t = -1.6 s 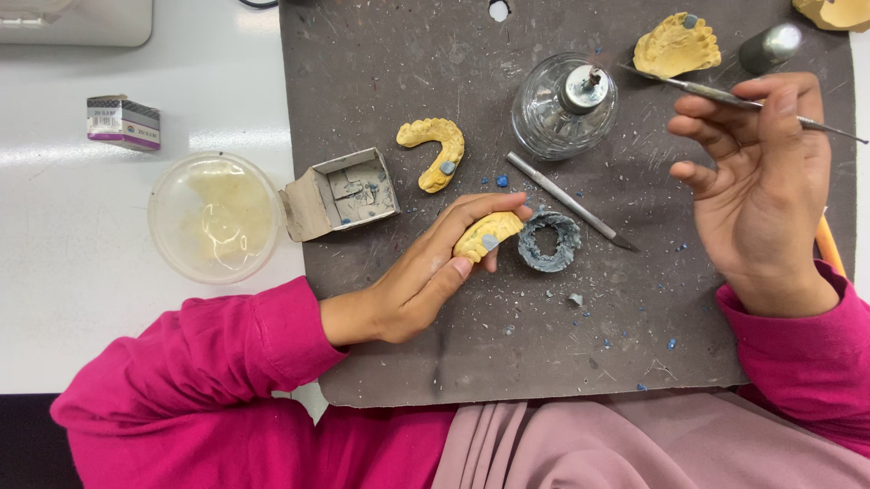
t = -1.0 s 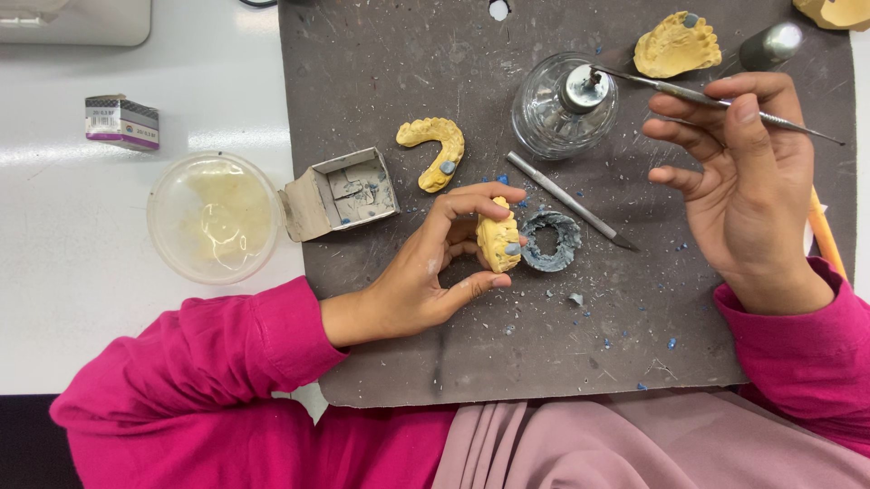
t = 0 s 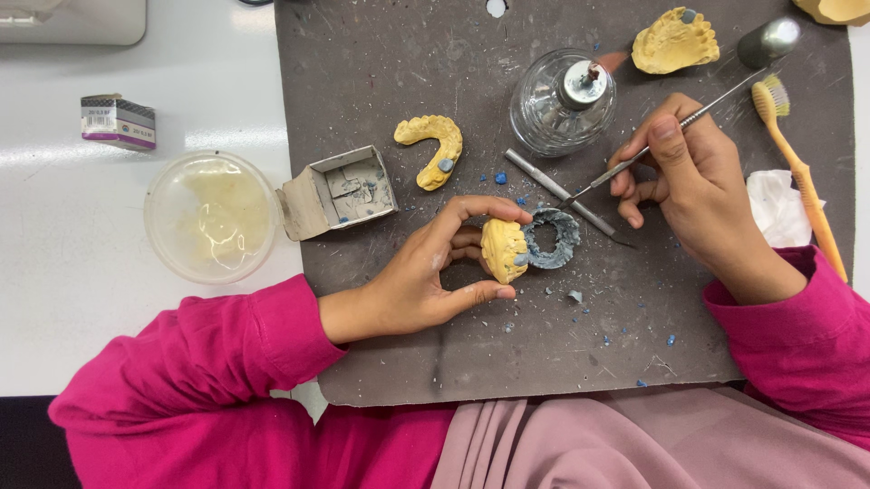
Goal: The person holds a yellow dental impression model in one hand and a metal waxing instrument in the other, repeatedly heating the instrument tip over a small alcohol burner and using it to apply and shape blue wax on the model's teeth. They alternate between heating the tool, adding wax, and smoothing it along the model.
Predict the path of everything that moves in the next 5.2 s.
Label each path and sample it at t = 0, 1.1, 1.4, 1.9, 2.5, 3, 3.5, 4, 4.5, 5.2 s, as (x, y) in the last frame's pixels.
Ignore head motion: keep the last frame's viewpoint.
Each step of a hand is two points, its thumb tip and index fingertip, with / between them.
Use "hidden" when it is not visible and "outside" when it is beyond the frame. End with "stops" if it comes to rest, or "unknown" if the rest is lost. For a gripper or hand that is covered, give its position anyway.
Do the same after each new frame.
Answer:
double-ended metal waxing instrument: (669, 133) (697, 202) (693, 222) (688, 225) (688, 224) (694, 205) (719, 98) (712, 99) (702, 113) (667, 136)
right hand: (668, 121)/(643, 147) (711, 205)/(672, 205) (693, 239)/(658, 225) (683, 240)/(647, 222) (683, 235)/(650, 221) (711, 207)/(674, 205) (765, 103)/(728, 116) (725, 102)/(702, 91) (728, 104)/(693, 123) (651, 134)/(634, 152)

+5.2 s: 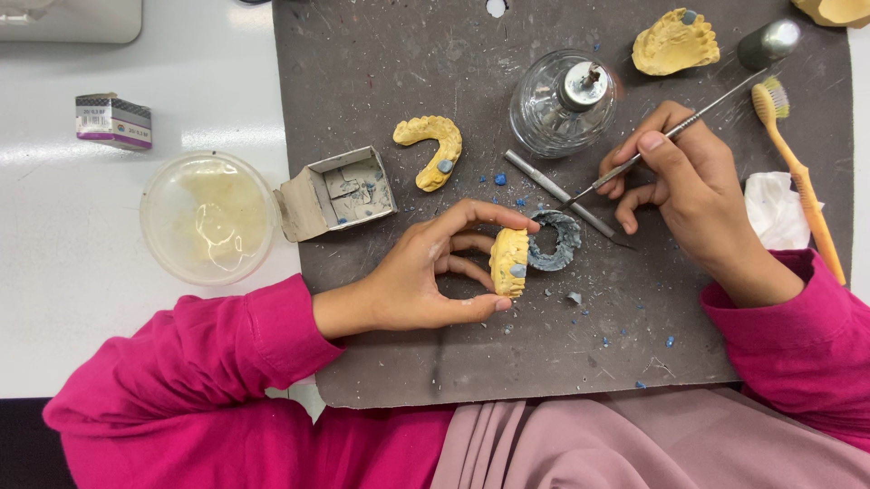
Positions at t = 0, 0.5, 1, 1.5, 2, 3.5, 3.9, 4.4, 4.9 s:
double-ended metal waxing instrument: (666, 137) (695, 174) (734, 119) (704, 147) (686, 219) (680, 225) (679, 226) (671, 225) (669, 220)
left hand: (503, 308)/(521, 224) (507, 310)/(514, 230) (505, 315)/(503, 236) stops
right hand: (650, 135)/(633, 153) (704, 157)/(672, 187) (767, 118)/(723, 131) (742, 131)/(696, 161) (687, 228)/(647, 226) (682, 233)/(640, 230) (680, 234)/(637, 233) (673, 226)/(631, 229) (674, 216)/(633, 228)

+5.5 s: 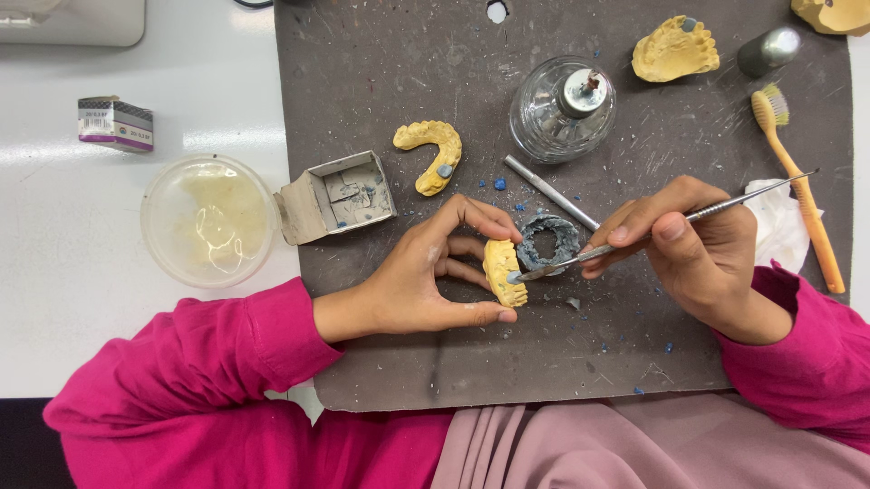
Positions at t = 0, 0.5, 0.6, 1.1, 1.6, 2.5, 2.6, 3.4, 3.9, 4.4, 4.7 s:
yellow dental model with blue wax tooth: (504, 273) (498, 284) (496, 284) (492, 292) stops
double-ended metal waxing instrument: (667, 225) (728, 126) (730, 116) (728, 110) (713, 109) (712, 111) (712, 112) (660, 262) (592, 348) stops
left hand: (504, 319)/(498, 240) (505, 327)/(489, 249) (504, 327)/(485, 252) (505, 325)/(485, 268) (502, 320)/(478, 278) (485, 316)/(487, 268) (484, 313)/(496, 265) (501, 306)/(490, 259) (496, 312)/(492, 262) stops
right hand: (667, 222)/(630, 234) (778, 124)/(722, 141) (783, 119)/(726, 127) (750, 111)/(712, 94) (726, 114)/(700, 97) (723, 116)/(699, 100) (723, 116)/(699, 101) (629, 251)/(666, 224) (547, 329)/(579, 333) stops

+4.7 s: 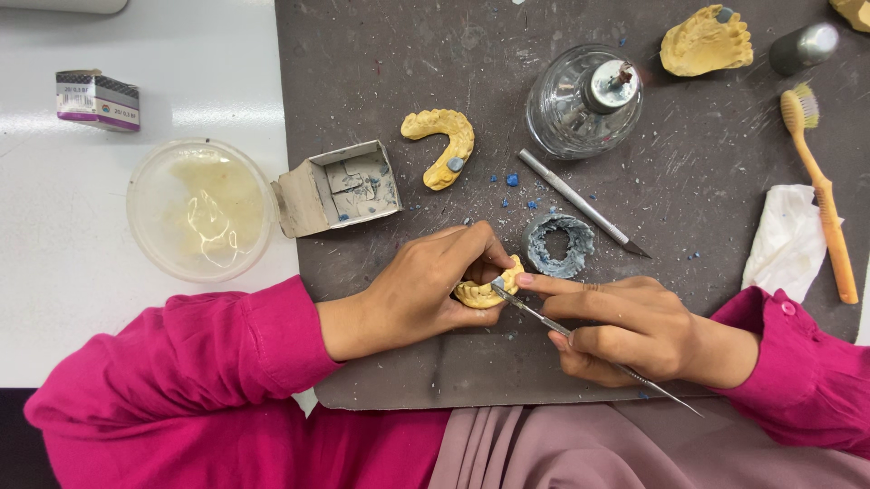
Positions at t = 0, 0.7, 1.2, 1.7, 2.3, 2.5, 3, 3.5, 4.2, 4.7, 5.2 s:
yellow dental model with blue wax tooth: (491, 288) (490, 288) (490, 287) (490, 287) (490, 287) (490, 287) (490, 287) (500, 281) (515, 297) stops
double-ended metal waxing instrument: (595, 349) (594, 347) (596, 347) (598, 346) (607, 351) (605, 350) (603, 351) (642, 351) (659, 346) stops
left hand: (498, 308)/(498, 260) (498, 307)/(495, 260) (499, 306)/(494, 258) (502, 305)/(495, 258) (499, 308)/(494, 260) (498, 307)/(493, 260) (499, 306)/(493, 260) (502, 305)/(517, 261) (510, 324)/(523, 275) (509, 323)/(529, 278) (509, 321)/(525, 272)
right hand: (550, 329)/(585, 338) (552, 326)/(592, 338) (554, 324)/(594, 337) (554, 323)/(598, 335) (558, 324)/(599, 336) (558, 323)/(600, 336) (556, 324)/(601, 338) (601, 322)/(633, 327) (622, 320)/(654, 325) (624, 317)/(656, 322) (623, 316)/(657, 319)

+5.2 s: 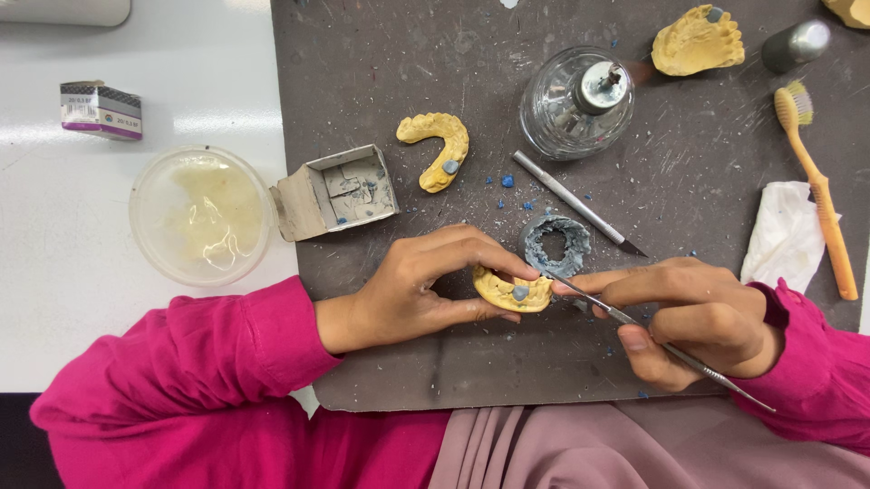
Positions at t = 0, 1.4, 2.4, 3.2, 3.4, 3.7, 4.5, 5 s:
double-ended metal waxing instrument: (658, 340) (665, 334) (663, 335) (664, 335) (664, 336) (670, 340) (677, 342) (683, 323)
left hand: (507, 321)/(522, 272) (506, 319)/(491, 247) (505, 318)/(491, 255) (505, 319)/(492, 258) (505, 319)/(491, 258) (504, 319)/(490, 259) (497, 306)/(495, 270) (498, 305)/(511, 268)
right hand: (621, 315)/(655, 318) (620, 312)/(649, 311) (610, 312)/(641, 319) (612, 313)/(640, 317) (613, 313)/(641, 318) (617, 312)/(643, 320) (630, 315)/(654, 317) (643, 292)/(668, 295)

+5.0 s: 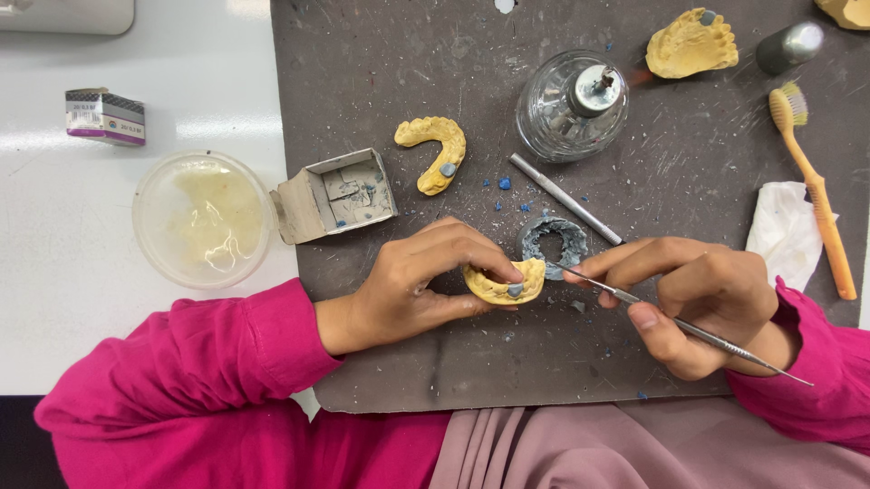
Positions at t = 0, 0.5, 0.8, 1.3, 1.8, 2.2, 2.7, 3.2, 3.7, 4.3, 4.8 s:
yellow dental model with blue wax tooth: (506, 285) (508, 287) (508, 287) (506, 283) (502, 275) (493, 271) (493, 264) (508, 279) (532, 312) (533, 320) (511, 293)
double-ended metal waxing instrument: (681, 323) (677, 324) (675, 323) (681, 321) (694, 291) (749, 229) (761, 176) (722, 226) (619, 255) (653, 274) (712, 243)
left hand: (498, 306)/(509, 269) (494, 306)/(512, 277) (494, 307)/(517, 275) (497, 309)/(520, 265) (500, 303)/(503, 239) (488, 295)/(460, 272) (477, 309)/(487, 299) (486, 325)/(502, 317) (494, 355)/(513, 349) (529, 370)/(561, 290) (524, 329)/(534, 250)
right hand: (641, 292)/(666, 295) (635, 293)/(667, 297) (634, 294)/(665, 297) (644, 289)/(670, 293) (651, 278)/(691, 265) (739, 248)/(728, 209) (760, 214)/(728, 167) (715, 251)/(664, 269) (562, 291)/(608, 269) (573, 297)/(619, 266) (692, 246)/(623, 251)

